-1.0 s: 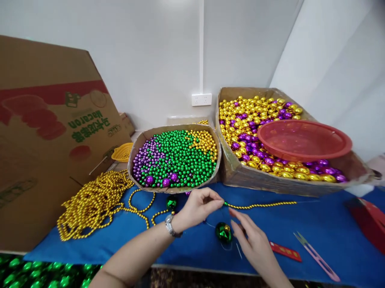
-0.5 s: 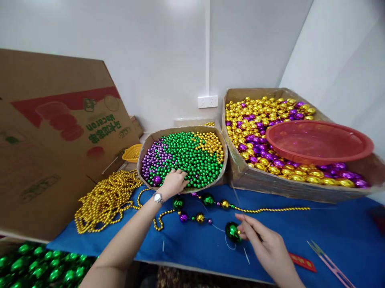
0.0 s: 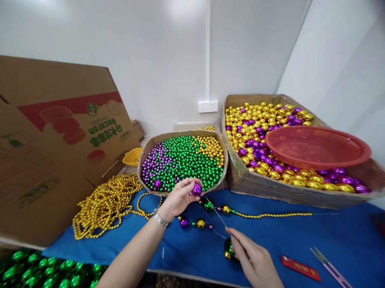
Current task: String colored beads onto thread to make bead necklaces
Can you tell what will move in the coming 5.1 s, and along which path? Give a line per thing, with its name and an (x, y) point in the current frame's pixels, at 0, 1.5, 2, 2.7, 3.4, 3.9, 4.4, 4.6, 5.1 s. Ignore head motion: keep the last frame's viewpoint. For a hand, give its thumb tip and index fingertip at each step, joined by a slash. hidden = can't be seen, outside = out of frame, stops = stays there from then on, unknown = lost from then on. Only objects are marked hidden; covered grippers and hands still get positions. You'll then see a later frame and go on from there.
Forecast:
long threading needle: (216, 212) (229, 219) (229, 210) (230, 197) (232, 198) (244, 200) (252, 201) (254, 200) (229, 205)
large purple bead: (197, 190) (221, 199) (241, 189) (243, 203) (240, 212) (249, 214) (256, 217) (258, 217) (237, 222)
large gold bead: hidden hidden hidden hidden hidden hidden hidden (254, 156) (224, 178)
left hand: (195, 182)/(200, 181) (224, 199)/(221, 189) (245, 192)/(239, 183) (247, 205)/(241, 197) (239, 203)/(241, 204) (240, 187)/(242, 177) (266, 160)/(263, 157) (258, 156)/(258, 152) (224, 176)/(220, 172)

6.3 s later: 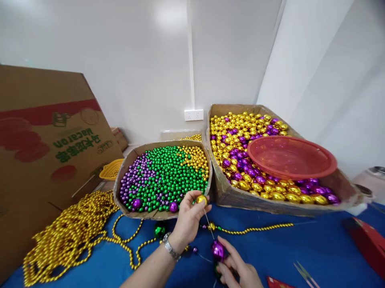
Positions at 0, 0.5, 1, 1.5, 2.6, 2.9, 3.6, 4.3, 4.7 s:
long threading needle: (211, 229) (214, 229) (211, 232) (209, 231) (212, 232) (214, 231) (224, 226) (236, 234) (232, 222)
large purple bead: (218, 251) (221, 252) (218, 255) (219, 256) (220, 255) (222, 248) (230, 244) (232, 252) (235, 252)
large gold bead: (202, 201) (203, 203) (202, 204) (202, 206) (205, 209) (209, 216) (228, 233) (242, 247) (238, 250)
left hand: (204, 200)/(200, 194) (201, 198)/(200, 196) (201, 200)/(199, 197) (201, 200)/(198, 197) (206, 207)/(202, 201) (211, 216)/(203, 202) (223, 222)/(225, 225) (238, 219)/(238, 222) (215, 215)/(219, 211)
right hand: (222, 260)/(216, 236) (223, 261)/(218, 237) (221, 265)/(216, 239) (221, 266)/(216, 240) (223, 264)/(217, 238) (227, 259)/(224, 232) (234, 251)/(230, 229) (239, 241)/(233, 239) (244, 247)/(236, 240)

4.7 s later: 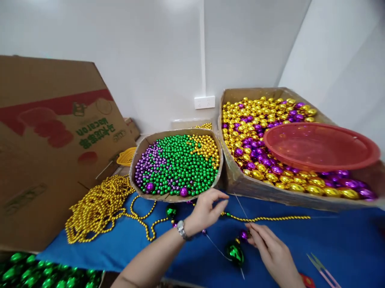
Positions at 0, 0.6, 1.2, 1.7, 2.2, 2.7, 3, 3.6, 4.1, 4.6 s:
long threading needle: (242, 209) (242, 209) (226, 215) (226, 216) (229, 217) hidden hidden hidden outside outside
large purple bead: (244, 236) (251, 249) stops
large gold bead: (250, 234) (273, 263) (273, 263) (273, 263) (273, 263) (273, 263) (273, 263) (278, 254) (247, 247) (226, 243)
small purple bead: hidden hidden (184, 191) (210, 194) (220, 199) hidden hidden hidden hidden (231, 241)
left hand: (225, 201)/(229, 197) (169, 178)/(170, 178) (187, 178)/(190, 177) (210, 191)/(209, 192) (220, 198)/(216, 196) (266, 228)/(268, 231) (273, 230)/(275, 233) (277, 233)/(274, 242) (247, 250)/(254, 247) (233, 248)/(235, 222)
right hand: (254, 233)/(246, 226) (253, 236)/(245, 227) (242, 242)/(234, 231) (245, 243)/(235, 233) (247, 242)/(237, 232) (262, 237)/(258, 236) (278, 233)/(273, 224) (287, 227)/(280, 228) outside (384, 241)/(363, 236)

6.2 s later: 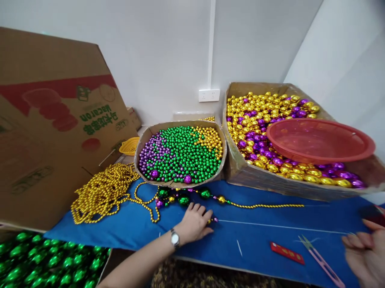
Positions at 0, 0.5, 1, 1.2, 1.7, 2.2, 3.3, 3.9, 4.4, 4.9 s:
long threading needle: hidden (283, 198) (242, 201) (205, 221) (203, 228) (208, 230) hidden hidden (223, 194) (220, 198)
small purple bead: (216, 220) (222, 230) stops
extra-large green bead: hidden hidden (81, 242) (140, 205) (185, 200) (196, 213) hidden hidden (232, 208) (229, 211)
small gold bead: hidden hidden hidden hidden hidden hidden hidden hidden (212, 169) (213, 182)
left hand: (213, 230)/(213, 214) (96, 258)/(94, 259) (98, 231)/(89, 226) (129, 202)/(137, 194) (177, 194)/(182, 194) (193, 212)/(192, 200) (198, 166)/(201, 165) (220, 157)/(219, 155) (212, 167)/(214, 166) (211, 180)/(211, 181)

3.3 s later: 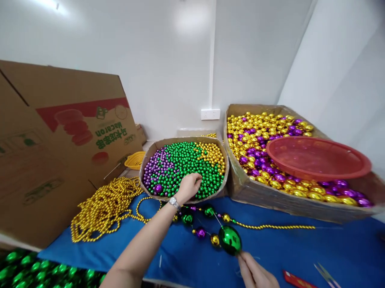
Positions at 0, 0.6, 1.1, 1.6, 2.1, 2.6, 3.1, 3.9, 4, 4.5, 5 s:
long threading needle: hidden hidden (228, 210) (226, 215) (225, 214) (236, 220) (252, 233) (228, 225) (228, 225) (231, 229) (233, 232)
extra-large green bead: hidden hidden (237, 226) (234, 230) (234, 229) (248, 233) (243, 240) (235, 253) stops
small gold bead: hidden hidden (216, 184) (217, 196) (218, 200) (240, 223) (240, 239) (242, 271) stops
large purple bead: (192, 194) (192, 194) (192, 194) (192, 194) (192, 194) (192, 194) (192, 194) (206, 203) (207, 205) (216, 215) (220, 217)
left hand: (202, 180)/(205, 179) (224, 173)/(222, 171) (217, 181)/(218, 181) (216, 194)/(216, 195) (218, 198)/(217, 199) (237, 218)/(238, 220) (244, 218)/(247, 219) (211, 209)/(210, 197) (213, 212)/(212, 199) (223, 226)/(219, 206) (222, 216)/(222, 210)

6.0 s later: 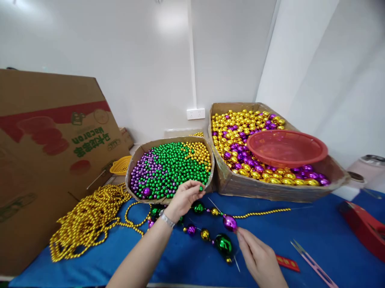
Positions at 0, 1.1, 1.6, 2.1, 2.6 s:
long threading needle: (219, 210) (221, 216) (247, 204) (248, 200) (248, 197)
large purple bead: (230, 223) (228, 224) (260, 222) (261, 218) (262, 214)
small green bead: (201, 189) (218, 212) (252, 210) (252, 206) (253, 203)
left hand: (200, 187)/(202, 186) (215, 205)/(215, 201) (221, 209)/(223, 208) (254, 169)/(252, 167) (242, 162)/(240, 160)
right hand: (242, 238)/(234, 230) (240, 237)/(233, 231) (264, 238)/(259, 232) unknown

